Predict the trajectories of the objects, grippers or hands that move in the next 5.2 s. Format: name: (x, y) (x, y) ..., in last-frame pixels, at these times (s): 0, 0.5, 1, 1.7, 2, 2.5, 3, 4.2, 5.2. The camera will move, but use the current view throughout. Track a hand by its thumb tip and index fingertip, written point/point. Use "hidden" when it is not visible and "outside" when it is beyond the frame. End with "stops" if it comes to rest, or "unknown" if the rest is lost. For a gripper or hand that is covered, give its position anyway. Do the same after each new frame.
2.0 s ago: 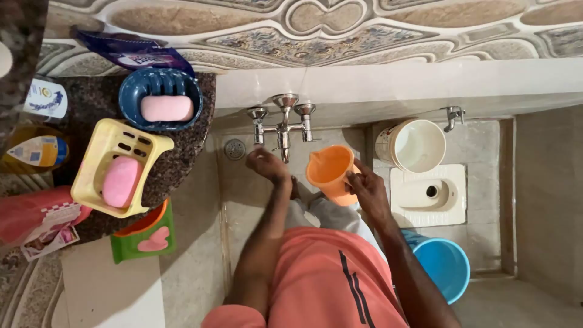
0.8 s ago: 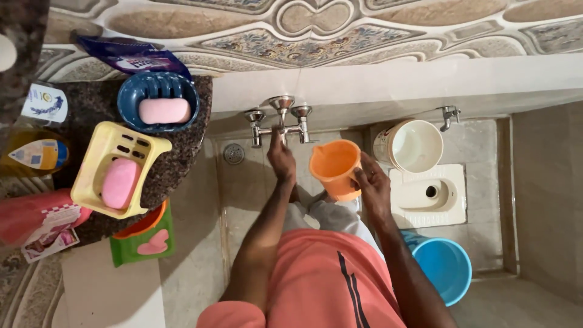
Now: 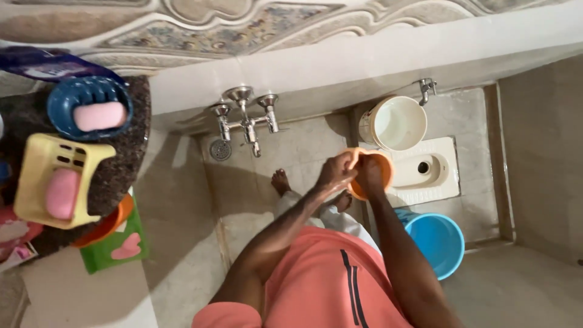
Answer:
orange plastic mug: (370, 173) (385, 170) (394, 177) (409, 115) (402, 90) (402, 72) (411, 68) (413, 83) (413, 83)
left hand: (355, 169)/(353, 162) (369, 162)/(366, 157) (383, 163)/(377, 158) (400, 103)/(394, 98) (393, 84)/(395, 79) (393, 74)/(388, 70) (394, 64)/(394, 56) (366, 160)/(365, 150) outside
right hand: (341, 169)/(340, 162) (374, 150)/(373, 144) (383, 147)/(382, 143) (405, 119)/(404, 121) (415, 107)/(435, 98) (409, 89)/(417, 86) (421, 88)/(423, 87) (369, 171)/(370, 157) outside

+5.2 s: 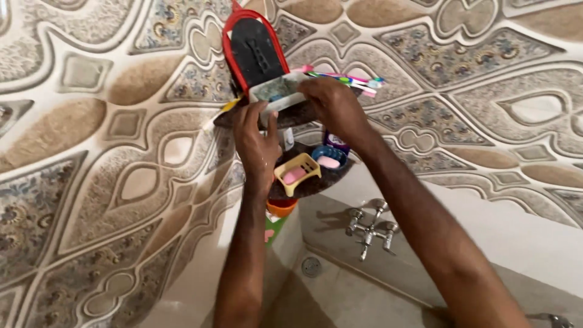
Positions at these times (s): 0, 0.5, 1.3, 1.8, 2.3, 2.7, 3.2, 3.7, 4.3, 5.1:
orange plastic mug: (532, 256) (532, 256) (532, 256) (532, 256) (532, 256) (532, 256) (539, 239) (561, 228) hidden hidden
white plastic bucket: (542, 227) (542, 227) (542, 227) (542, 227) (542, 227) (551, 226) (557, 219) (564, 209) outside outside
teal scrubbing cloth: (277, 90) (286, 83) (426, 225) (519, 320) outside (573, 267) outside outside outside outside
left hand: (274, 111)/(262, 100) (291, 101)/(283, 90) (424, 202)/(428, 193) (490, 291)/(490, 287) (491, 246)/(489, 241) (496, 231)/(488, 215) (505, 235)/(496, 220) (522, 226)/(504, 208) outside outside
right hand: (308, 97)/(300, 86) (302, 85)/(292, 80) (434, 214)/(423, 206) (531, 326)/(521, 316) outside (575, 271)/(570, 265) outside outside outside outside

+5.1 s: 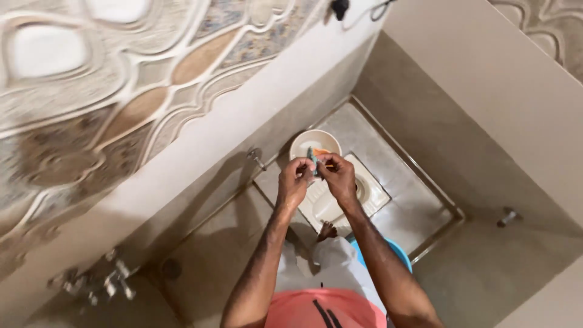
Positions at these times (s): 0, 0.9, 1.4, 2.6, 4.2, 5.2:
teal scrubbing cloth: (313, 161) (222, 193) (150, 226) outside hidden hidden
left hand: (311, 166)/(309, 165) (213, 194)/(214, 185) (141, 230)/(140, 221) outside unknown
right hand: (318, 163)/(316, 159) (233, 199)/(222, 179) (157, 212)/(148, 212) outside unknown

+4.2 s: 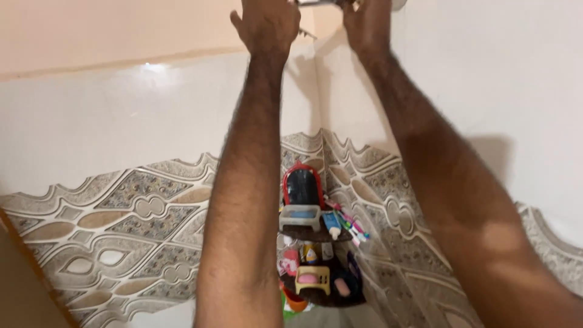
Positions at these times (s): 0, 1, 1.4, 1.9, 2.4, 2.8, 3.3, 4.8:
teal scrubbing cloth: hidden outside (300, 5) outside outside outside outside outside
left hand: (288, 3)/outside (281, 8)/(271, 11) (275, 9)/(268, 11) (274, 8)/(267, 12) (274, 7)/(268, 15) (273, 7)/(264, 13) (273, 2)/(263, 11) outside/(266, 10)
right hand: outside outside outside outside outside outside (356, 2)/outside outside

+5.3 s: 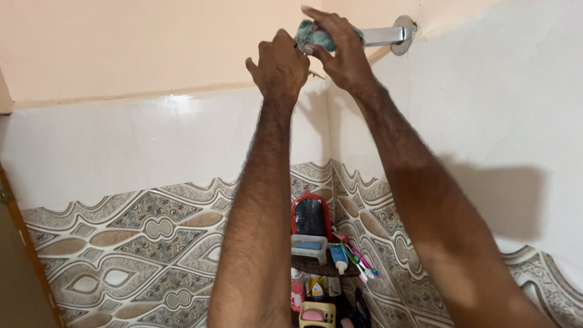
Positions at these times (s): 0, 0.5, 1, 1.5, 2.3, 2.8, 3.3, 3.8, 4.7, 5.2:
right hand: (303, 50)/(307, 27) (311, 54)/(312, 46) (307, 59)/(306, 40) (313, 52)/(314, 40) (304, 52)/(310, 35) (314, 46)/(311, 38) (315, 52)/(316, 41) (312, 56)/(310, 33) (315, 52)/(320, 34) (314, 56)/(317, 33)

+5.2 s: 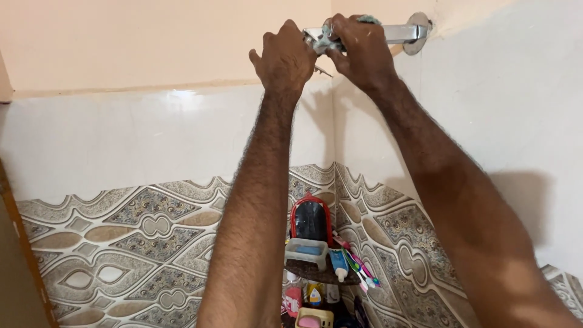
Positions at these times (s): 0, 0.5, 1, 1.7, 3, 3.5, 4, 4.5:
teal scrubbing cloth: (332, 37) (334, 37) (334, 38) (344, 39) (354, 35) (347, 34) (396, 29) (347, 33)
right hand: (324, 51)/(327, 27) (329, 45)/(333, 26) (328, 47)/(335, 23) (344, 40)/(346, 33) (348, 37)/(346, 24) (335, 44)/(347, 26) (394, 32)/(394, 20) (346, 37)/(342, 23)

